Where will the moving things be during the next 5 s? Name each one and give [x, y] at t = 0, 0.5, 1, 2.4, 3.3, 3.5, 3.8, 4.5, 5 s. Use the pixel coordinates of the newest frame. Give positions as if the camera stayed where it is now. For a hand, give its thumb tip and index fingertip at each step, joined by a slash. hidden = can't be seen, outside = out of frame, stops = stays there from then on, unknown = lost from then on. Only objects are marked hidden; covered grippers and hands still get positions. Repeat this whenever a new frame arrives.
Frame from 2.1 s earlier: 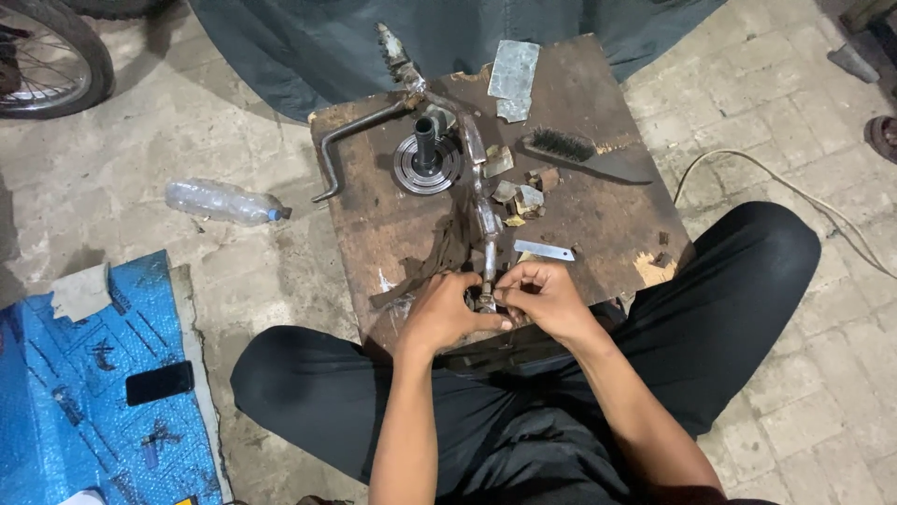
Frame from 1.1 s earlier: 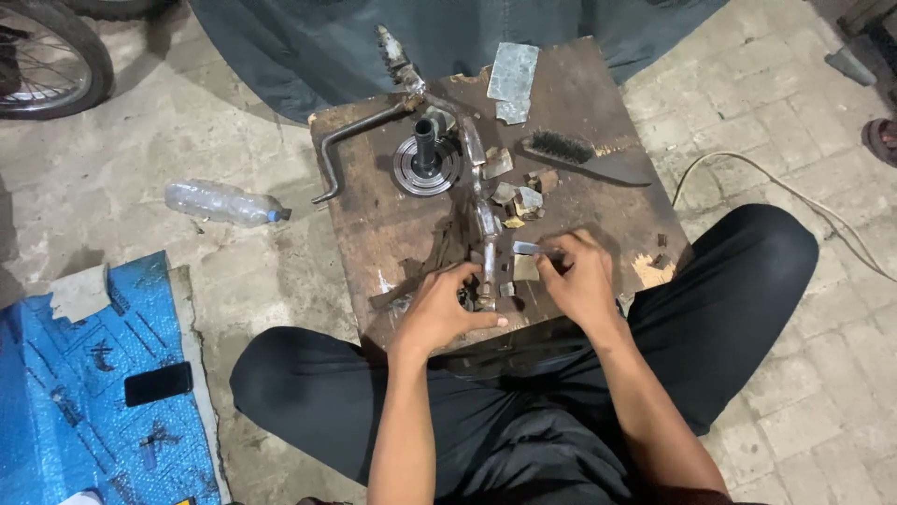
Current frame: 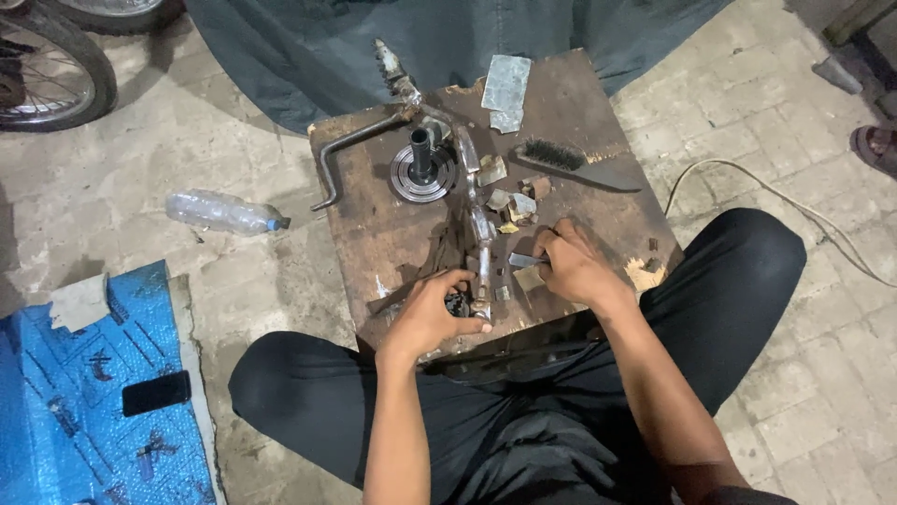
flat steel cutter blade: [530, 261] [521, 283] [511, 309] [532, 298] stops
left hand: [481, 332]/[471, 280] [479, 332]/[471, 281] [494, 328]/[485, 292] [505, 322]/[506, 293] [503, 323]/[506, 295] stops
right hand: [543, 268]/[541, 259] [539, 264]/[542, 259] [523, 322]/[517, 310] [542, 302]/[536, 307] stops

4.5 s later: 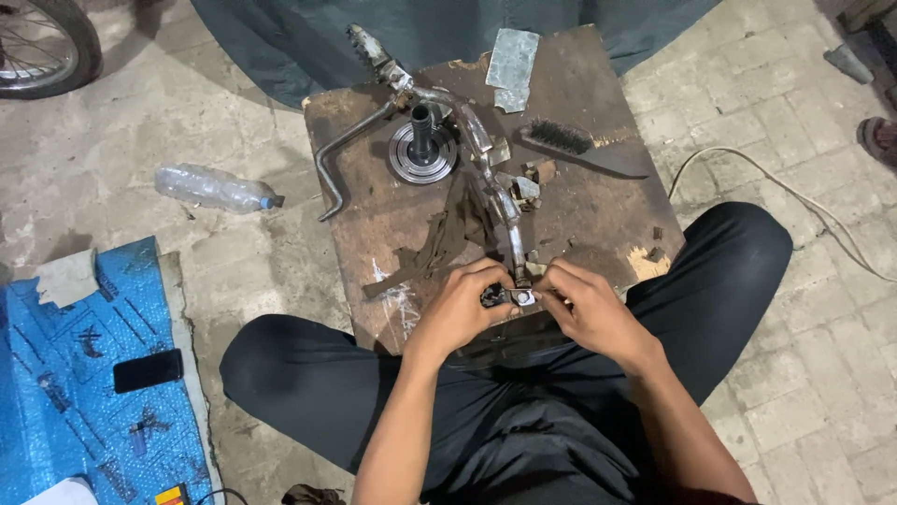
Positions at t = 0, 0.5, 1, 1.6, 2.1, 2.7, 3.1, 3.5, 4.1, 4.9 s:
right hand: [543, 290]/[549, 301] [542, 289]/[547, 296] [538, 284]/[541, 292] [539, 284]/[539, 287] [537, 283]/[535, 286] [546, 288]/[541, 290] [542, 283]/[537, 287] [543, 292]/[541, 298] [545, 293]/[543, 300] [544, 294]/[545, 306]

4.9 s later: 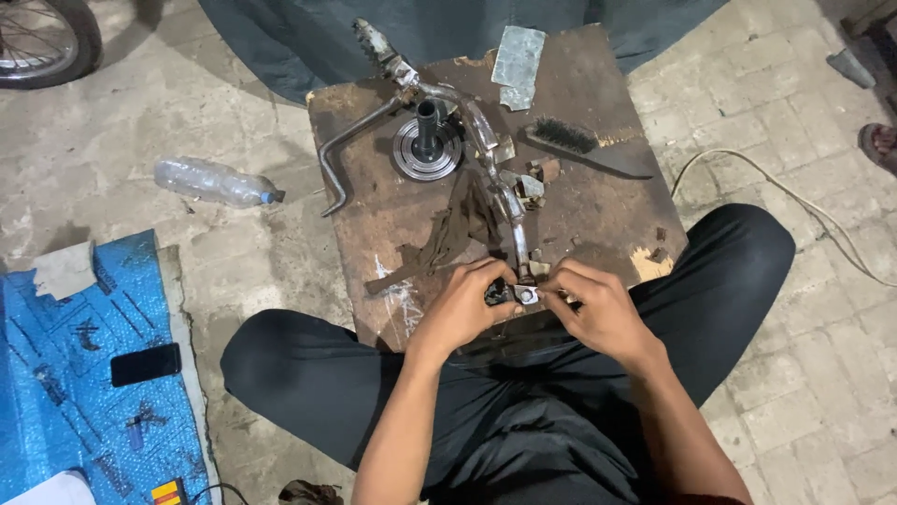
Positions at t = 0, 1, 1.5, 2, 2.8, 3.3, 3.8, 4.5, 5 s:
right hand: [548, 292]/[549, 304] [542, 289]/[552, 308] stops

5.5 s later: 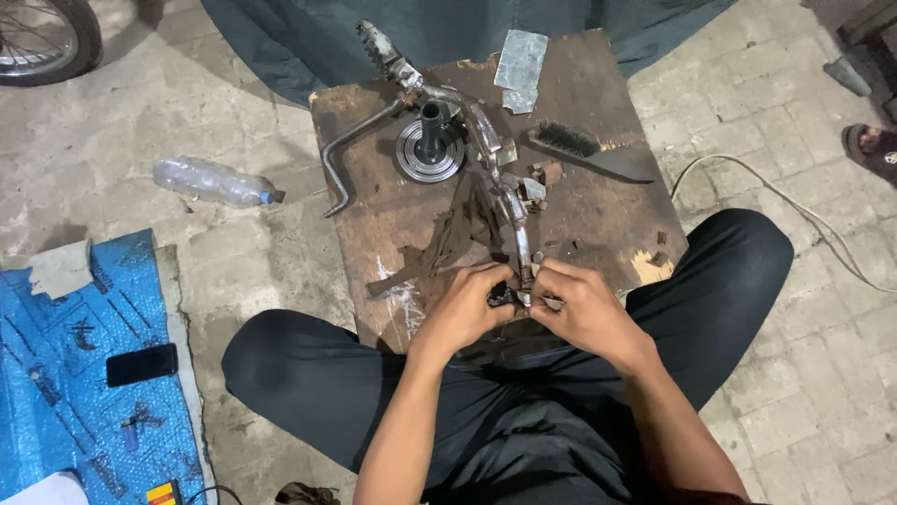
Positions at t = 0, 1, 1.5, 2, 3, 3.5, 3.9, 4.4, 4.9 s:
right hand: [539, 293]/[553, 309] [531, 292]/[542, 302] [532, 292]/[539, 299] [534, 291]/[538, 300] [529, 304]/[528, 302] [525, 302]/[524, 302] [524, 304]/[522, 304] [531, 301]/[531, 299] [549, 291]/[552, 299]

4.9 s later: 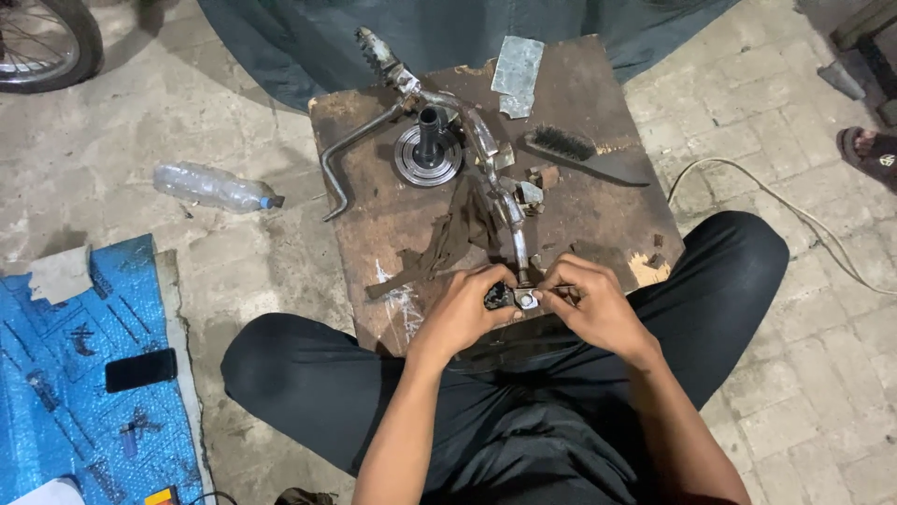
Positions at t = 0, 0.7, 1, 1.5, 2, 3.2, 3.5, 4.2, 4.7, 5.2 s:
left hand: [507, 317]/[510, 288] [509, 314]/[514, 285] [510, 313]/[514, 285] [509, 316]/[513, 290] [507, 315]/[511, 287] [509, 286]/[515, 282] [510, 283]/[516, 280] stops

